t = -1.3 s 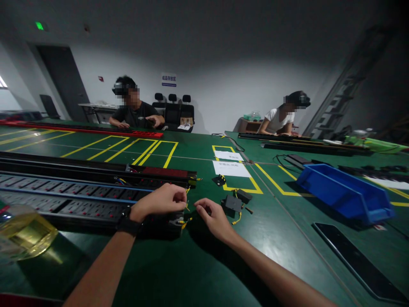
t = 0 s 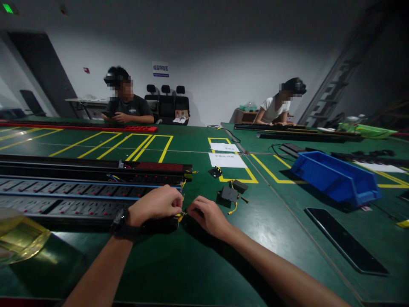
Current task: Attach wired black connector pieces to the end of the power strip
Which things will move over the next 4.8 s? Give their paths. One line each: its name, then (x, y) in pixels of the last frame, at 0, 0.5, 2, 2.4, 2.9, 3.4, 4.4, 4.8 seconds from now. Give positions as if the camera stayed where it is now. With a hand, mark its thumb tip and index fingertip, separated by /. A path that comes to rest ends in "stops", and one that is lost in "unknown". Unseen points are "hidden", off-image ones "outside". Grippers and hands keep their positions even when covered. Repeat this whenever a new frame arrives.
black box connector with wires: (229, 194) (229, 194) (229, 194) (229, 194) (229, 194) (231, 192) (242, 183) (243, 182)
right hand: (191, 212)/(188, 215) (190, 213)/(187, 214) (251, 179)/(249, 183) (245, 180)/(244, 178) (248, 180)/(247, 182) (225, 200)/(222, 183) (239, 182)/(242, 176) (237, 184)/(237, 176)

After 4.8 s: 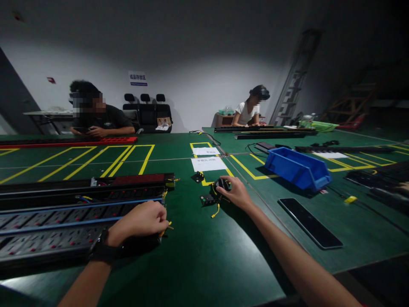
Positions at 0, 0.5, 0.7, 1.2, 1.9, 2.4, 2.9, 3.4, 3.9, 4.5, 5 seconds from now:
black connector with metal terminals: (207, 200) (207, 200) (207, 200) (207, 200) (207, 200) (199, 205) (173, 235) (155, 238) (154, 241) (164, 236) (171, 232)
left hand: (167, 225)/(157, 230) (167, 225)/(158, 230) (167, 225)/(158, 230) (167, 224)/(158, 230) (167, 224)/(158, 231) (165, 225)/(158, 231) (165, 226)/(158, 232) (168, 215)/(159, 230) (170, 218)/(159, 231) (172, 223)/(162, 230) (163, 232)/(163, 233)
right hand: (219, 187)/(218, 179) (219, 188)/(216, 181) (219, 189)/(215, 181) (218, 187)/(216, 181) (214, 192)/(212, 186) (201, 207)/(202, 210) (184, 258)/(179, 249) (178, 279)/(165, 244) (176, 279)/(163, 242) (175, 277)/(165, 243) (178, 279)/(165, 244)

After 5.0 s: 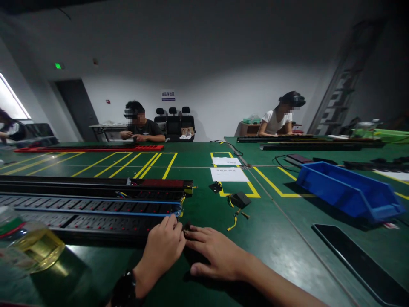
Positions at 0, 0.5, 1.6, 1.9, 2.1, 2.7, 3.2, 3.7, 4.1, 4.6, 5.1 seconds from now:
black connector with metal terminals: (185, 229) (186, 229) (185, 230) (185, 231) (185, 232) (185, 230) (185, 232) (186, 232) (185, 234) stops
short yellow wire: (233, 225) (233, 225) (233, 225) (233, 225) (233, 223) (231, 231) (236, 235) (215, 228) (210, 215) (193, 207) hidden
left hand: (180, 232)/(180, 234) (180, 233)/(181, 234) (181, 231)/(180, 231) (180, 230)/(179, 231) (179, 229)/(179, 230) (178, 228)/(179, 230) (178, 227)/(179, 229) (184, 219)/(186, 218) (212, 217)/(212, 215) (196, 205)/(196, 204) (200, 216)/(205, 216)
right hand: (190, 279)/(180, 243) (192, 264)/(186, 235) (203, 233)/(199, 220) (231, 207)/(229, 207) (241, 204)/(240, 209) (229, 207)/(223, 205) (226, 221)/(221, 217) (209, 217)/(209, 218) (212, 210)/(211, 210) (217, 214)/(212, 213) (215, 205)/(215, 204)

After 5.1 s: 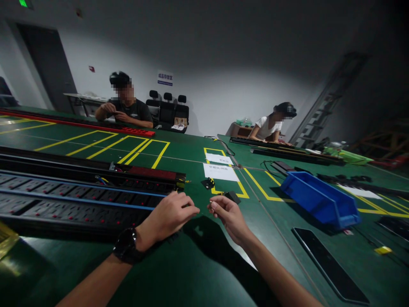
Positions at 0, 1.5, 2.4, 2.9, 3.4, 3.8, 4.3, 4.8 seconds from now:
short yellow wire: hidden (180, 193) (175, 201) (165, 200) (165, 192) stops
left hand: (194, 213)/(199, 213) (178, 193)/(180, 192) (179, 194)/(182, 194) (177, 193)/(175, 197) (176, 198)/(175, 197) (171, 200)/(173, 200) (166, 201)/(170, 202) (168, 205)/(171, 208)
right hand: (211, 204)/(210, 202) (208, 206)/(205, 211) (206, 207)/(204, 212) (206, 207)/(204, 214) stops

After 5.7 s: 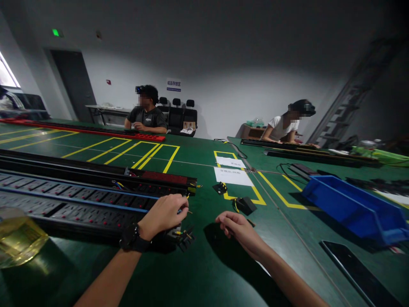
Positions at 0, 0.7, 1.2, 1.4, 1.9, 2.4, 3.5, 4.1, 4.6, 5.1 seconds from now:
flat black connector plate: hidden hidden hidden hidden hidden (252, 210) (216, 216) (219, 216) (214, 217) (195, 215)
right hand: (218, 217)/(216, 223) (217, 217)/(216, 222) (217, 217)/(216, 222) (232, 205)/(229, 209) (245, 205)/(245, 199) (255, 205)/(255, 198) (221, 217)/(219, 212) (222, 215)/(223, 217) (219, 219)/(219, 223) (203, 221)/(199, 219)

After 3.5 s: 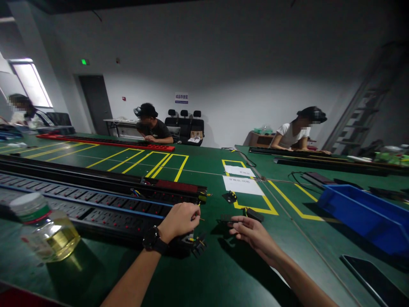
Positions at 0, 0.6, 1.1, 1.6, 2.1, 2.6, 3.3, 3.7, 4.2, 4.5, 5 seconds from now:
flat black connector plate: (228, 223) (231, 224) (226, 226) (207, 223) (203, 223) stops
left hand: (196, 218)/(197, 220) (196, 217)/(197, 220) (196, 217)/(197, 220) (196, 218)/(197, 221) (197, 217)/(198, 220) (197, 217)/(197, 221) (193, 214)/(197, 216) (193, 211)/(196, 212) (197, 211)/(193, 216) (197, 211)/(192, 218) (195, 213)/(193, 220)
right hand: (233, 224)/(230, 220) (234, 223)/(234, 226) (231, 227)/(231, 231) (216, 229)/(211, 226) (213, 234)/(204, 228) (212, 239)/(203, 227) (206, 241)/(199, 225) (209, 233)/(204, 229) (209, 233)/(204, 231) (208, 236)/(203, 229) (208, 238)/(202, 229)

